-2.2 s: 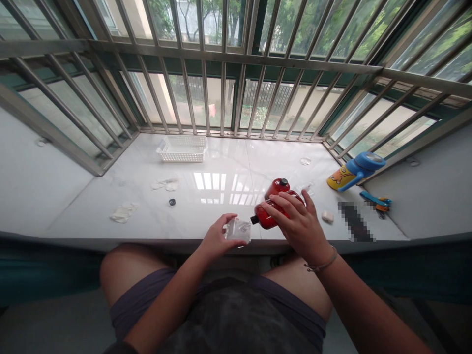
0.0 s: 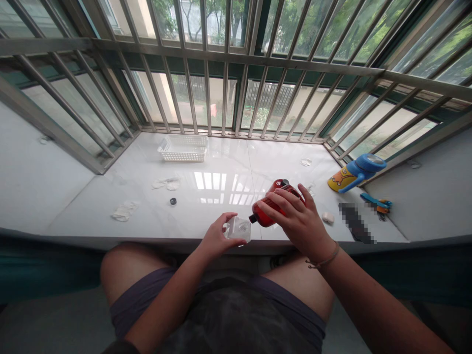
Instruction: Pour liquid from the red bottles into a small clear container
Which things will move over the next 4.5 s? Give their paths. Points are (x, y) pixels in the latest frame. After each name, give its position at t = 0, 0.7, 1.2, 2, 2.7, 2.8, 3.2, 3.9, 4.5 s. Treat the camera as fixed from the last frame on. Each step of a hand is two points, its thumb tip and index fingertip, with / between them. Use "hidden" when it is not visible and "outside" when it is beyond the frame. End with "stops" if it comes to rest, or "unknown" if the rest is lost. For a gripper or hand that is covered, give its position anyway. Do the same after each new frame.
red bottle: (269, 209) (269, 208) (268, 207) (268, 204) (267, 202) (267, 202) (266, 202) (262, 211) (254, 218)
small clear square container: (238, 229) (238, 229) (240, 229) (240, 228) (240, 227) (240, 227) (240, 227) (238, 228) (219, 214)
left hand: (244, 242)/(237, 216) (244, 242)/(237, 217) (246, 241)/(238, 216) (246, 240)/(239, 215) (247, 240)/(239, 215) (247, 241)/(239, 215) (247, 240)/(239, 214) (245, 240)/(236, 215) (224, 225)/(214, 205)
right hand: (277, 211)/(260, 205) (275, 210)/(258, 205) (273, 210)/(258, 206) (271, 210)/(253, 207) (267, 207)/(251, 206) (266, 207)/(251, 206) (264, 207)/(250, 206) (269, 213)/(252, 205) (244, 227)/(257, 208)

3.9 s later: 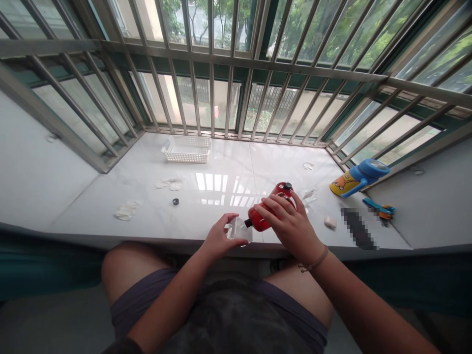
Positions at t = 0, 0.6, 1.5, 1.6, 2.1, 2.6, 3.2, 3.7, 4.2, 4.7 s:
red bottle: (265, 214) (256, 221) stops
small clear square container: (240, 230) (222, 216) (219, 212) stops
black bottle cap: (176, 202) (176, 202) (176, 202) (175, 201) (242, 205) (270, 208) (275, 210) stops
left hand: (247, 243)/(239, 217) (226, 227)/(217, 207) (178, 202)/(174, 193) (176, 201)/(175, 193) (237, 209)/(233, 193) (257, 216)/(263, 201) (257, 216)/(261, 202) (262, 219)/(258, 198) (256, 214)/(251, 199) (256, 216)/(260, 200)
right hand: (272, 217)/(256, 208) (247, 229)/(259, 210) stops

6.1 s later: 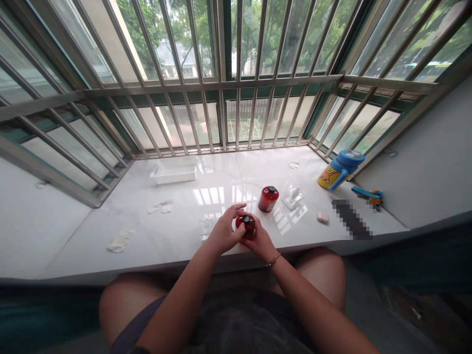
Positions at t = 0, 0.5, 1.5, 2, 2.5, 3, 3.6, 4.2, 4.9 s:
white pump top: (162, 204) (162, 204) (162, 204) (162, 204) hidden hidden (188, 210) (206, 221) (207, 222)
left hand: (243, 226)/(247, 206) (248, 228)/(247, 209) (249, 230)/(247, 208) (248, 224)/(245, 211) (178, 200)/(178, 194) (171, 201)/(169, 199) (188, 213)/(189, 205) (209, 227)/(206, 221) (213, 231)/(207, 221)

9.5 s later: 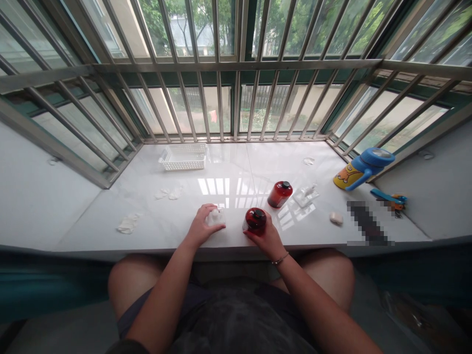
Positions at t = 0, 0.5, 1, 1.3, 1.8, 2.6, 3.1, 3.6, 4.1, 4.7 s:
red bottle: (254, 221) (254, 221) (308, 219) (321, 208) (299, 189) (307, 197) stops
red bottle: (280, 194) (280, 194) (280, 194) (280, 194) (280, 194) (275, 177) (209, 180) (179, 196) (181, 203) (184, 209)
small clear square container: (215, 220) (216, 220) (263, 222) (285, 213) (273, 195) (271, 206) stops
black bottle cap: (257, 214) (257, 214) (313, 212) (329, 199) (304, 180) (317, 190) stops
white pump top: (215, 211) (215, 211) (263, 214) (287, 207) (275, 189) (273, 198) stops
small clear container with white pump: (304, 197) (304, 197) (304, 197) (304, 197) (304, 197) (304, 197) (290, 182) (250, 183) (224, 225) (213, 223)
left hand: (225, 226)/(219, 213) (226, 226)/(221, 214) (274, 233)/(268, 218) (292, 227)/(287, 209) (281, 204)/(275, 191) (286, 180)/(282, 169) (216, 177)/(211, 170) (185, 191)/(178, 184) (188, 199)/(183, 192) (187, 200)/(185, 198)
right hand: (246, 231)/(258, 210) (246, 231)/(258, 210) (293, 222)/(314, 213) (305, 208)/(331, 205) (287, 192)/(305, 186) (315, 195)/(335, 180) (292, 169)/(297, 167) (247, 178)/(249, 172) (220, 219)/(222, 215) (210, 217)/(212, 214)

